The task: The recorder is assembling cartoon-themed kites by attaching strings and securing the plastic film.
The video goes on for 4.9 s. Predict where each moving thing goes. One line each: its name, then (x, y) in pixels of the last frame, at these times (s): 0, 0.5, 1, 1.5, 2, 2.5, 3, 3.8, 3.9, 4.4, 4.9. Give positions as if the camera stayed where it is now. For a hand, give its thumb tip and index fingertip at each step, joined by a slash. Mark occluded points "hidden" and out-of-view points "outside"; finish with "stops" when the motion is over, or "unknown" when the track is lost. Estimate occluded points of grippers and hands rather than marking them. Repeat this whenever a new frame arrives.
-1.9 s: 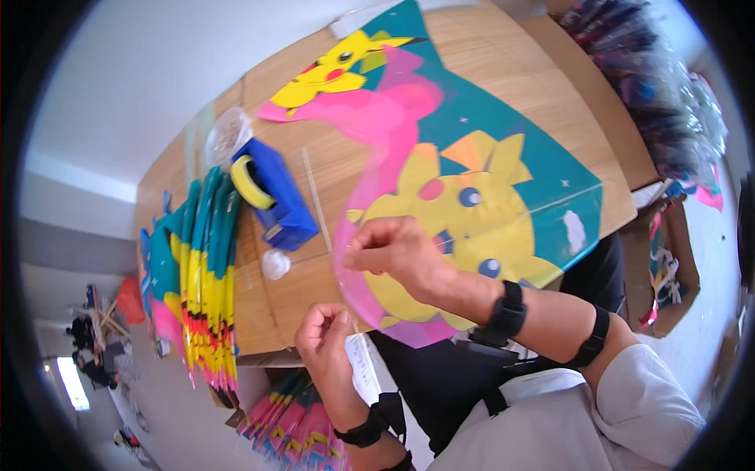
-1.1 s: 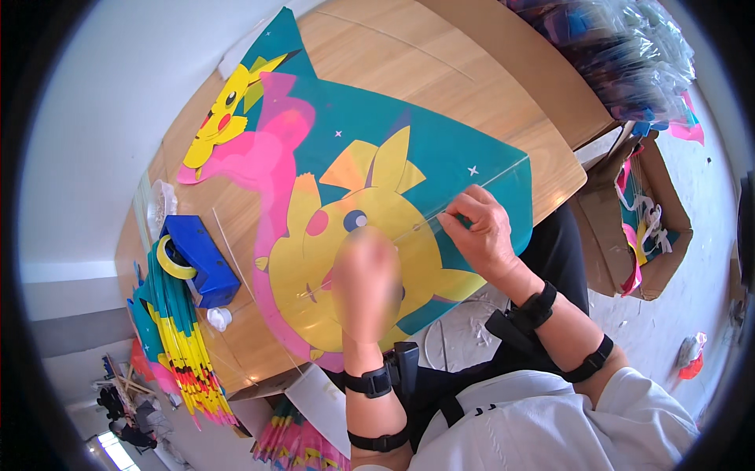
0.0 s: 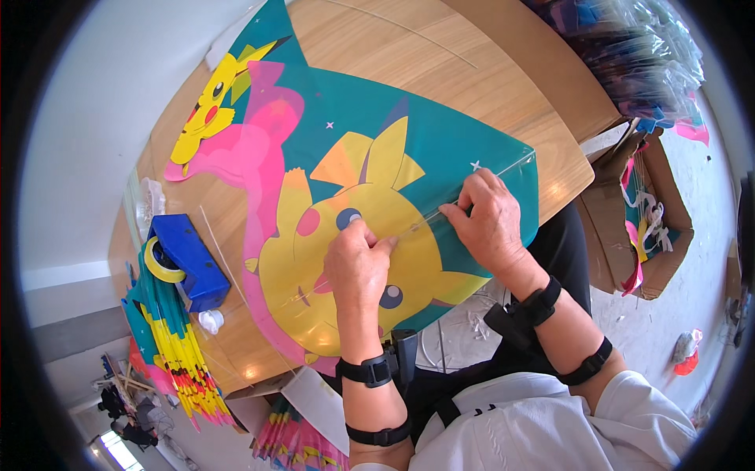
teal and pink Pikachu kite sheet: (372, 210) (372, 210) (372, 210) (373, 226) (425, 220) (421, 226) (401, 247) (388, 246) (389, 243) (381, 261) (389, 231)
left hand: (383, 240)/(372, 245) (447, 266)/(410, 224) (365, 306)/(317, 280) (455, 334)/(437, 297) (355, 288)/(355, 265) (449, 296)/(449, 294) (232, 243)/(232, 244) (189, 299)/(186, 303) (195, 304)/(192, 307) (224, 289)/(227, 295) (345, 189)/(338, 188)
right hand: (457, 208)/(466, 202) (437, 268)/(424, 219) (512, 229)/(523, 195) (484, 301)/(472, 280) (581, 192)/(568, 172) (532, 184)/(532, 193) (536, 174)/(532, 175) (527, 168)/(538, 173) (529, 168)/(540, 173) (523, 176)/(530, 178) (514, 183)/(511, 183)

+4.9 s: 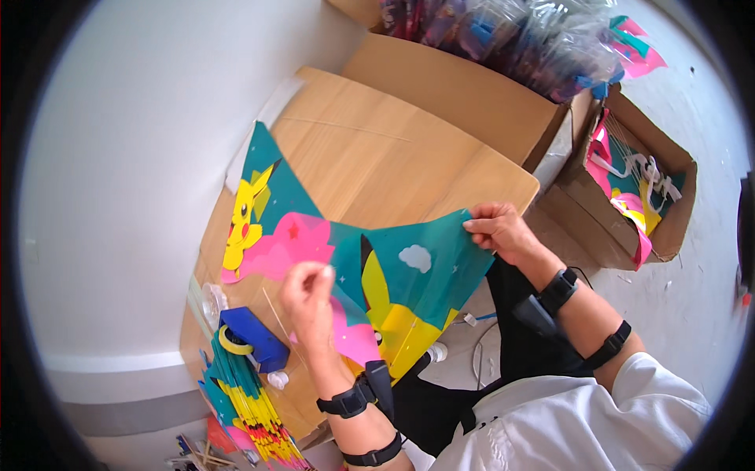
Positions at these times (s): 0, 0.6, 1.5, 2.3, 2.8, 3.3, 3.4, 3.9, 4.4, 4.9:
teal and pink Pikachu kite sheet: (389, 288) (420, 285) (426, 283) (427, 285) (426, 282) (428, 283) (428, 283) (429, 284) (419, 284) (418, 283)
left hand: (331, 273)/(327, 274) (450, 215)/(449, 214) (450, 207)/(447, 209) (458, 215)/(456, 216) (461, 212)/(458, 212) (464, 214)/(462, 216) (463, 215)/(462, 217) (463, 216)/(461, 217) (448, 219)/(454, 218) (459, 226)/(453, 224)
right hand: (466, 223)/(465, 223) (467, 232)/(461, 231) (467, 229)/(461, 233) stops

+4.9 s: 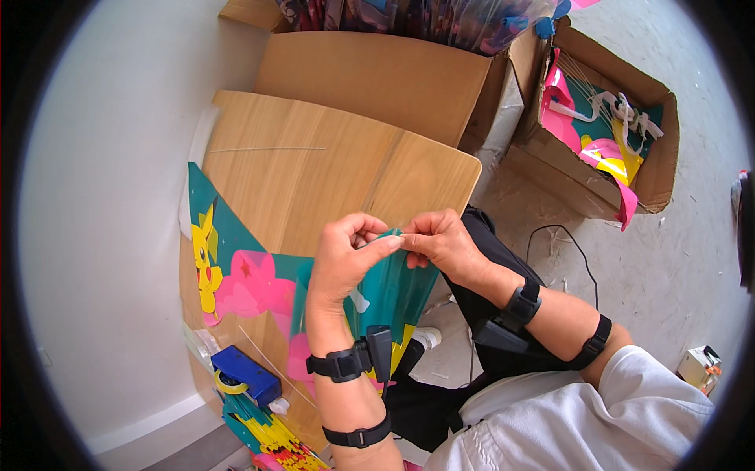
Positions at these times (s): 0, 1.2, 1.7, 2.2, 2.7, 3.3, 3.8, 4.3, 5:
teal and pink Pikachu kite sheet: (372, 300) (389, 307) (377, 364) (329, 416) (341, 418) (342, 418) (339, 416) (343, 409) (342, 403)
short piece of clear tape: (396, 233) hidden hidden hidden (453, 313) (451, 311) hidden hidden hidden
left hand: (392, 239)/(386, 236) (392, 264)/(379, 262) (493, 337)/(474, 307) (437, 330)/(425, 321) (449, 325)/(437, 321) (446, 321)/(436, 320) (449, 318)/(437, 316) (444, 311)/(439, 308) (440, 299)/(439, 309)
right hand: (398, 237)/(402, 248) (417, 224)/(419, 227) (447, 264)/(443, 275) (450, 321)/(447, 327) (453, 291)/(461, 303) (451, 296)/(465, 310) (449, 307)/(456, 311) (448, 307)/(459, 304) (446, 313)/(456, 309)

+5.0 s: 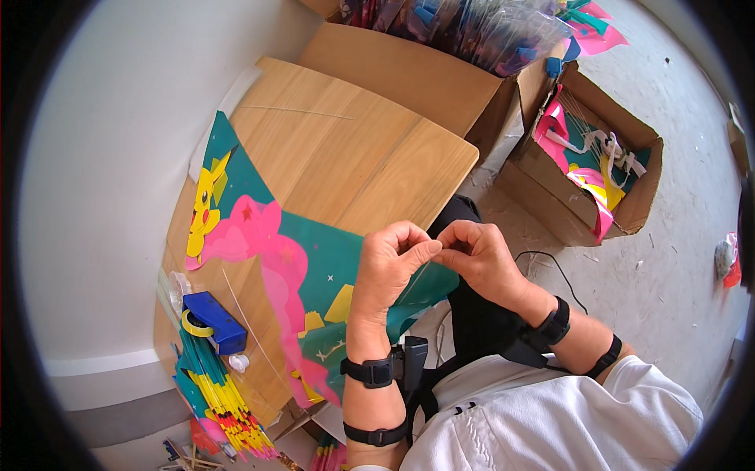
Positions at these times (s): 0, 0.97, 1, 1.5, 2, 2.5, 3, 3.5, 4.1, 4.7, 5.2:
teal and pink Pikachu kite sheet: (334, 294) (327, 294) (327, 294) (322, 296) (184, 349) (177, 391) (191, 393) stops
left hand: (432, 238)/(430, 248) (421, 238)/(412, 246) (416, 233)/(409, 240) (355, 349)/(343, 337) (224, 390)/(201, 385) (204, 426)/(191, 418) (224, 390)/(218, 387) (245, 375)/(240, 374) (291, 230)/(286, 227) (290, 224)/(284, 226) (223, 225)/(226, 224)
right hand: (435, 255)/(444, 254) (437, 255)/(448, 257) (437, 253)/(447, 256) (476, 230)/(480, 233) (441, 222)/(435, 233) (395, 266)/(394, 271) (384, 273)/(383, 276) (379, 281)/(378, 285) (372, 300)/(373, 305) (321, 263)/(321, 258) (304, 262)/(290, 237)

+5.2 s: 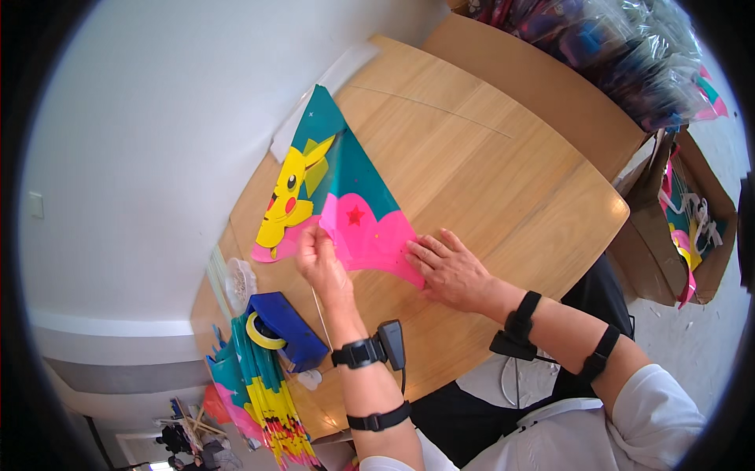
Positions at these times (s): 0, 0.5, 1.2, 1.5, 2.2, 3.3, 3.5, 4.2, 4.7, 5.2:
teal and pink Pikachu kite sheet: (336, 200) (397, 260) (461, 274) (477, 286) (490, 288) (447, 272) (444, 260) (444, 260) (444, 260) (445, 245)
left hand: (331, 228)/(334, 228) (501, 345)/(497, 333) (516, 360)/(507, 362) (397, 279)/(397, 282) (407, 284)/(403, 279) (409, 354)/(383, 322) (378, 326)/(348, 298) (528, 268)/(515, 214) (535, 182)/(525, 145) (528, 168)/(522, 163)
right hand: (422, 287)/(411, 255) (499, 308)/(496, 326) (540, 351)/(542, 357) (552, 351)/(549, 344) (523, 354)/(525, 349) (471, 398)/(431, 372) (465, 395)/(437, 368) (515, 289)/(523, 240) (517, 288)/(531, 239) (554, 211)/(567, 199)

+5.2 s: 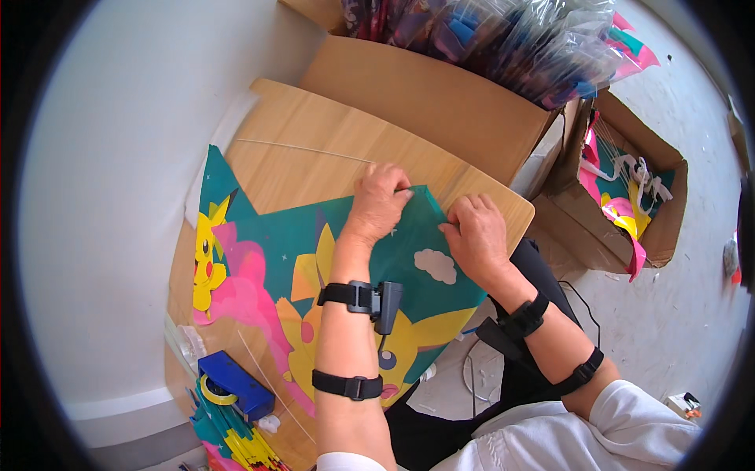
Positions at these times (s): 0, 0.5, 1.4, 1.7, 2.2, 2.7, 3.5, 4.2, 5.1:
left hand: (408, 191)/(402, 187) (406, 188)/(403, 182) (420, 265)/(401, 220) (447, 249)/(438, 204) (415, 278)/(399, 236) (407, 267)/(387, 226) (361, 393)/(333, 371) (360, 372)/(318, 360) (360, 379)/(324, 362)
right hand: (443, 231)/(455, 214) (445, 226)/(456, 224) (422, 309)/(427, 254) (424, 314)/(428, 259) (430, 326)/(418, 275) unknown

